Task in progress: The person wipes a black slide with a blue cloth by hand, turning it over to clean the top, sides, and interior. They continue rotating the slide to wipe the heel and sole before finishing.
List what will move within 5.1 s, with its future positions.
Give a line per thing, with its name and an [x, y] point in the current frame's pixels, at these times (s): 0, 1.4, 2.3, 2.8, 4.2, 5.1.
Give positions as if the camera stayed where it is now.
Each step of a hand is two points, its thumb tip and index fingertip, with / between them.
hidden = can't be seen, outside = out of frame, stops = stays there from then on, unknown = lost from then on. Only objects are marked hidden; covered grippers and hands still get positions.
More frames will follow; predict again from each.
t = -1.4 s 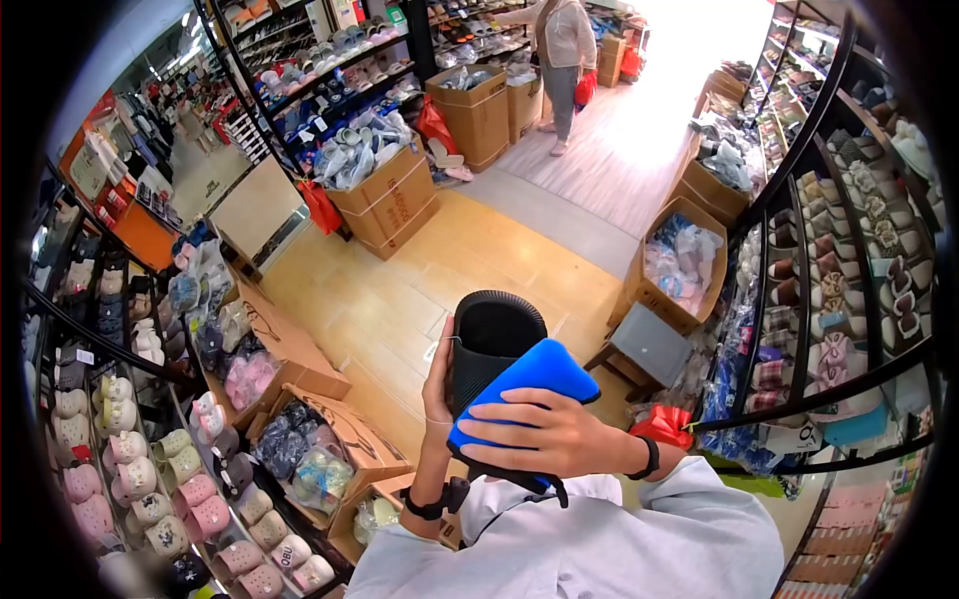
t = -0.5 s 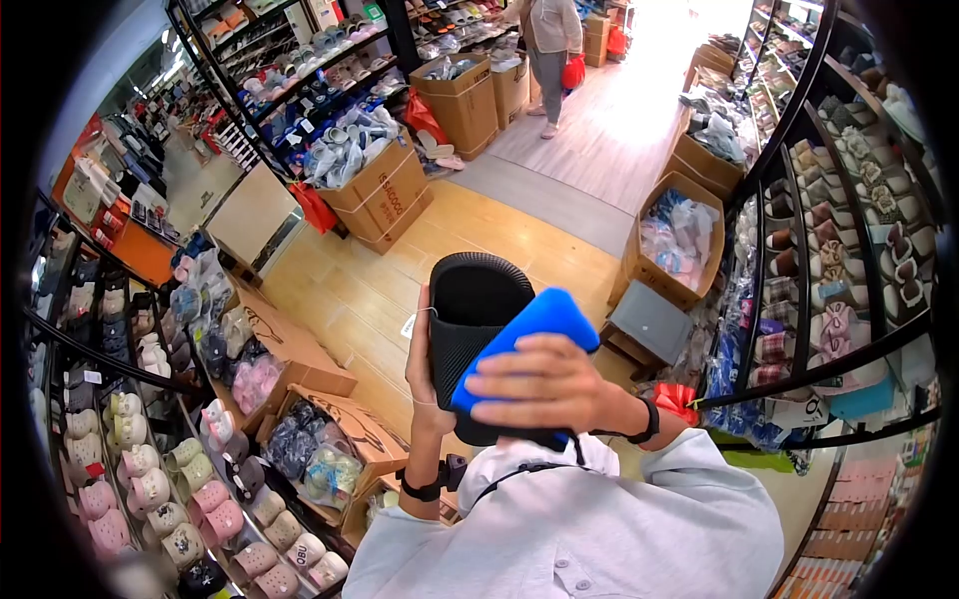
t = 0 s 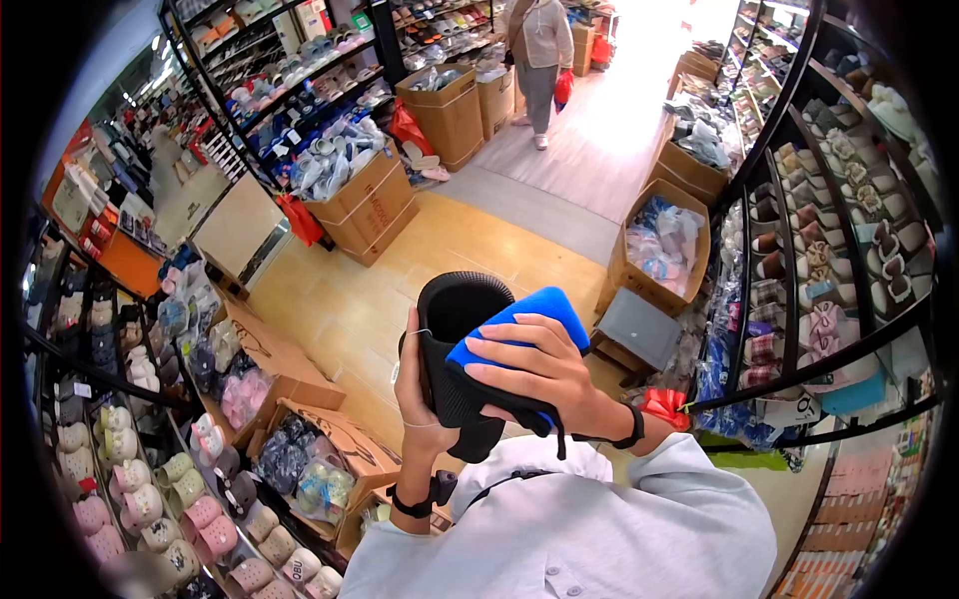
black slide sandal (string-tied pair): [454, 359] [494, 347] [481, 349] [475, 344] [420, 358] [381, 386]
blue cleaning cloth: [521, 341] [534, 382] [538, 361] [538, 347] [460, 370] [420, 375]
left hand: [483, 376]/[405, 303] [488, 358]/[444, 302] [509, 399]/[436, 314] [520, 409]/[441, 300] [449, 394]/[385, 320] [410, 413]/[351, 349]
right hand: [482, 407]/[471, 367] [506, 423]/[481, 418] [496, 418]/[490, 389] [492, 404]/[482, 374] [434, 418]/[420, 391] [392, 418]/[379, 389]

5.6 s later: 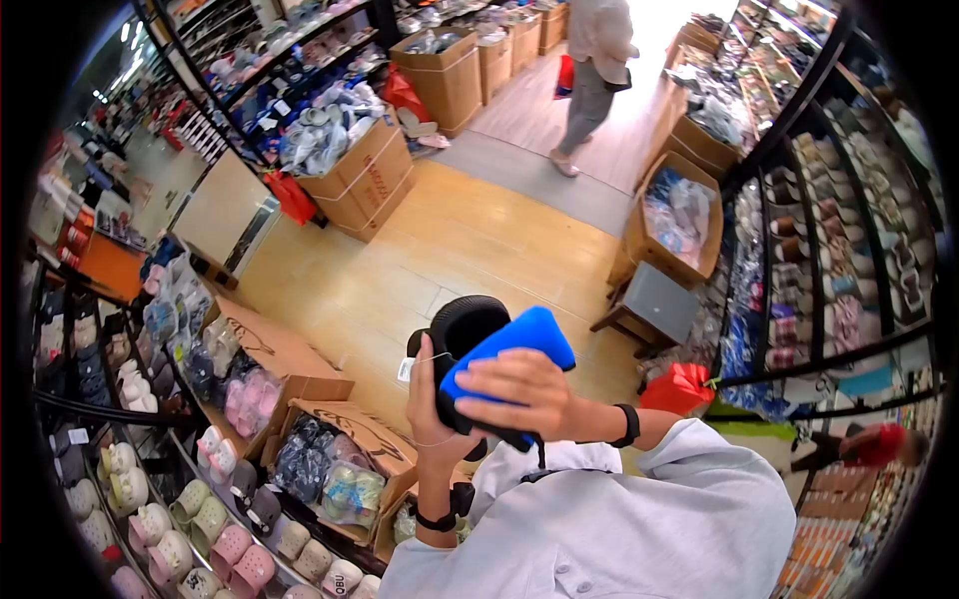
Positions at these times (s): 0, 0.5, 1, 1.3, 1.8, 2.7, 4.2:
black slide sandal (string-tied pair): [462, 344] [397, 265] [401, 176] [398, 171] [393, 167] [463, 230] [476, 273]
blue cleaning cloth: [512, 364] [432, 267] [425, 171] [387, 171] [384, 190] [469, 283] [497, 334]
left hand: [502, 404]/[421, 333] [422, 295]/[362, 259] [401, 211]/[379, 164] [383, 161]/[389, 146] [383, 172]/[396, 128] [453, 237]/[473, 172] [466, 275]/[493, 203]
right hand: [479, 420]/[464, 399] [425, 311]/[397, 304] [387, 205]/[381, 180] [340, 202]/[345, 178] [347, 213]/[341, 192] [403, 290]/[414, 264] [434, 325]/[463, 302]

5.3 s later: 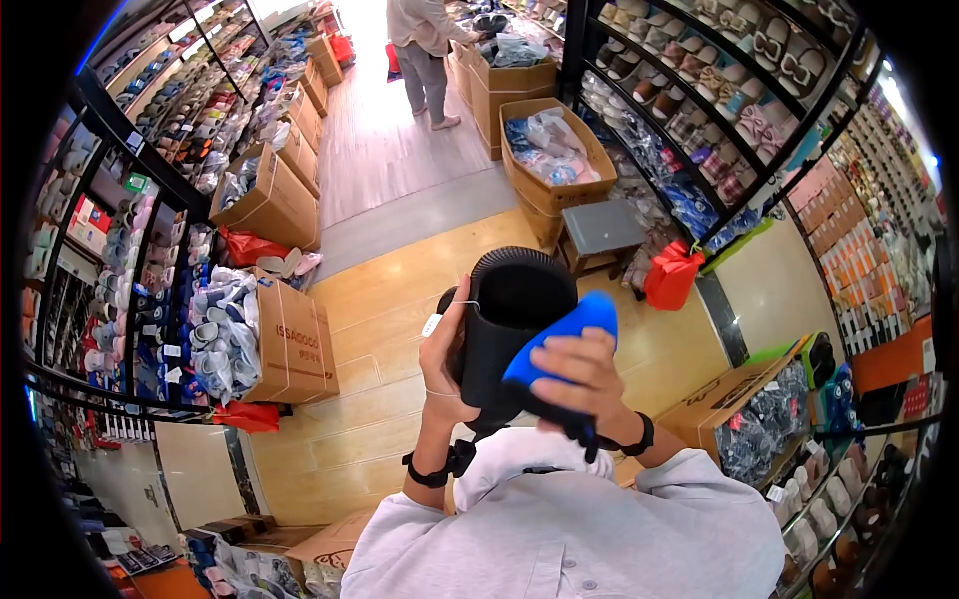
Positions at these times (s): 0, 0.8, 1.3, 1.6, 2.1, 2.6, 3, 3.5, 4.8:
black slide sandal (string-tied pair): [505, 329] [317, 320] [258, 343] [215, 319] [175, 316] [168, 297] [177, 253] [208, 187] [214, 145]
blue cleaning cloth: [566, 355] [355, 354] [282, 354] [227, 309] [173, 320] [153, 301] [164, 260] [201, 199] [219, 130]
left hand: [507, 356]/[459, 275] [293, 325]/[284, 289] [236, 348]/[233, 328] [207, 327]/[188, 315] [170, 324]/[157, 319] [161, 307]/[154, 295] [173, 261]/[171, 239] [205, 196]/[203, 173] [207, 145]/[213, 134]
right hand: [529, 418]/[527, 384] [341, 409]/[323, 390] [281, 401]/[262, 390] [230, 351]/[215, 335] [174, 350]/[165, 354] [151, 331]/[142, 325] [157, 289]/[151, 278] [191, 222]/[184, 213] [210, 155]/[209, 140]

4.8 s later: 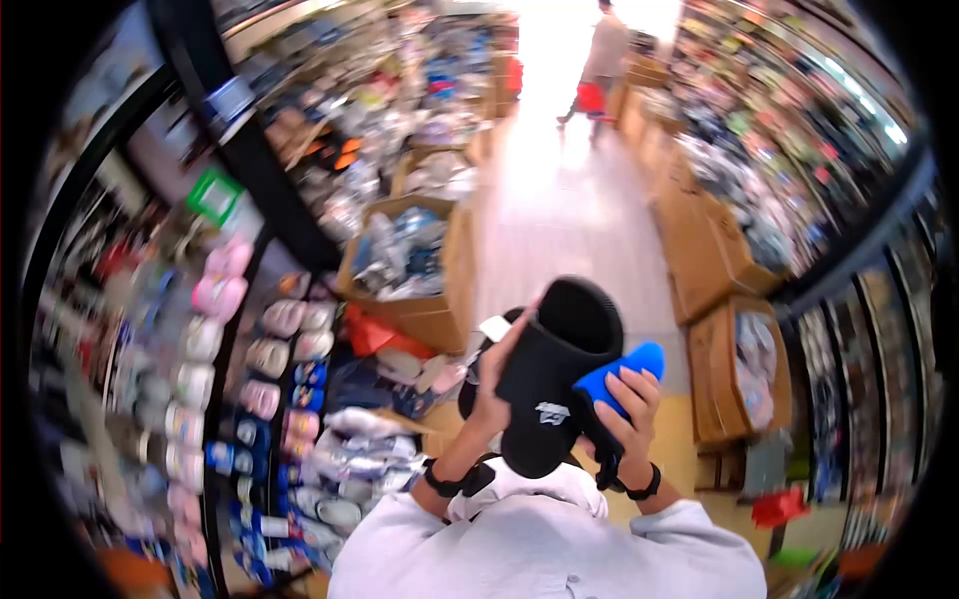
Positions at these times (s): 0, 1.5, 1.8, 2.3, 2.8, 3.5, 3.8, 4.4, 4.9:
black slide sandal (string-tied pair): [554, 374] outside outside outside outside outside outside [427, 589] [493, 478]
blue cleaning cloth: [620, 389] outside outside outside outside outside outside [480, 577] [569, 450]
left hand: [529, 359]/[527, 306] outside/[301, 586] outside outside outside outside outside/[310, 594] [422, 585]/[375, 536] [488, 472]/[443, 415]
right hand: [566, 434]/[588, 403] outside outside outside outside outside outside outside/[441, 597] [525, 500]/[528, 469]

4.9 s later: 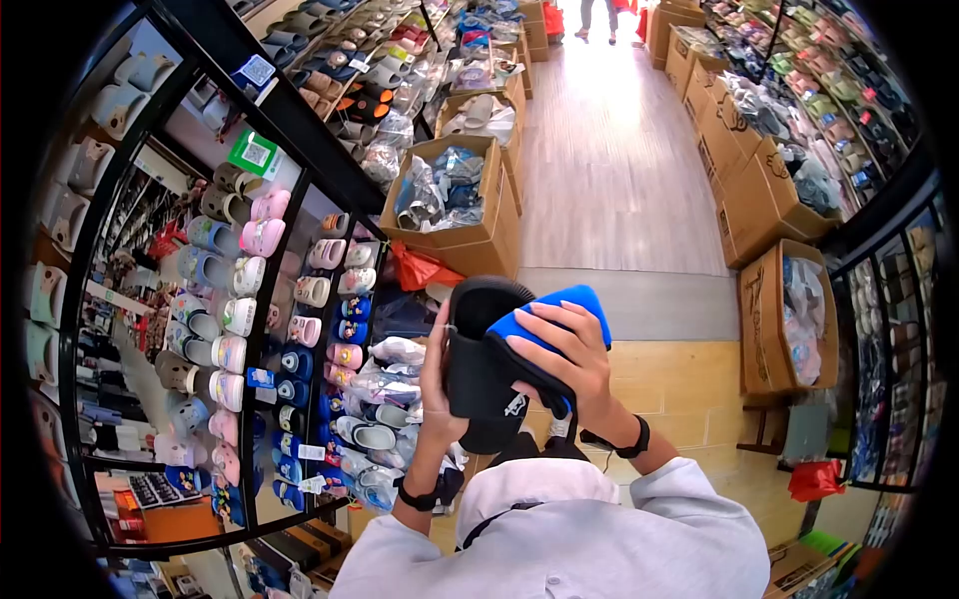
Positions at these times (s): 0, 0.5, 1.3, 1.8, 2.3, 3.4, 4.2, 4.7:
black slide sandal (string-tied pair): [484, 367] [490, 263] [508, 140] [477, 114] [444, 135] [616, 100] [777, 97] [788, 88]
blue cleaning cloth: [551, 332] [536, 217] [554, 143] [549, 127] [481, 119] [652, 110] [786, 107] [807, 93]
left hand: [479, 360]/[437, 299] [481, 244]/[467, 199] [483, 129]/[486, 105] [466, 121]/[443, 97] [446, 147]/[396, 122] [602, 89]/[590, 76] [773, 92]/[768, 86] [786, 85]/[777, 75]
right hand: [507, 387]/[504, 346] [506, 257]/[513, 214] [514, 186]/[520, 153] [540, 182]/[537, 151] [483, 168]/[461, 138] [643, 120]/[632, 107] [767, 103]/[769, 92] [795, 94]/[795, 85]

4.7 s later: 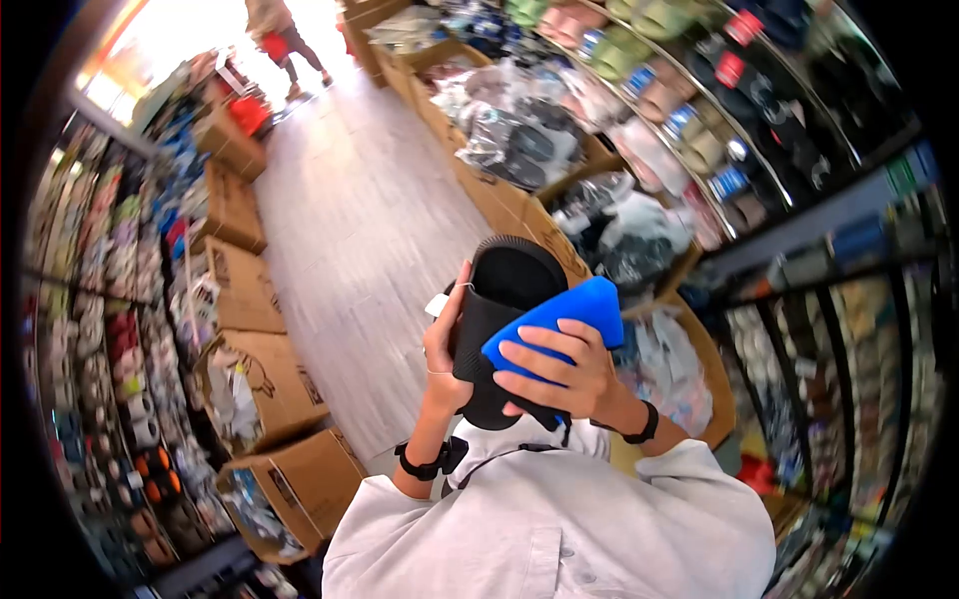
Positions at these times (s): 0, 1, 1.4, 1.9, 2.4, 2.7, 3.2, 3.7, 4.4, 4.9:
black slide sandal (string-tied pair): [494, 322] [376, 217] [361, 225] [352, 237] [381, 225] [391, 208] [433, 162] [472, 134] [440, 128] [336, 112]
blue cleaning cloth: [557, 332] [420, 220] [398, 228] [390, 233] [414, 203] [428, 234] [475, 162] [528, 122] [492, 132] [371, 118]
left hand: [483, 336]/[458, 267] [379, 239]/[311, 201] [365, 248]/[302, 216] [361, 262]/[292, 235] [419, 256]/[338, 207] [429, 236]/[341, 197] [478, 200]/[380, 155] [484, 152]/[410, 119] [444, 133]/[373, 110] [338, 124]/[293, 110]
right hand: [506, 394]/[499, 372] [424, 308]/[388, 287] [408, 321]/[366, 297] [391, 306]/[356, 295] [404, 282]/[373, 246] [419, 312]/[385, 292] [472, 217]/[439, 212] [523, 177]/[503, 146] [487, 195]/[463, 159] [362, 168]/[341, 150]

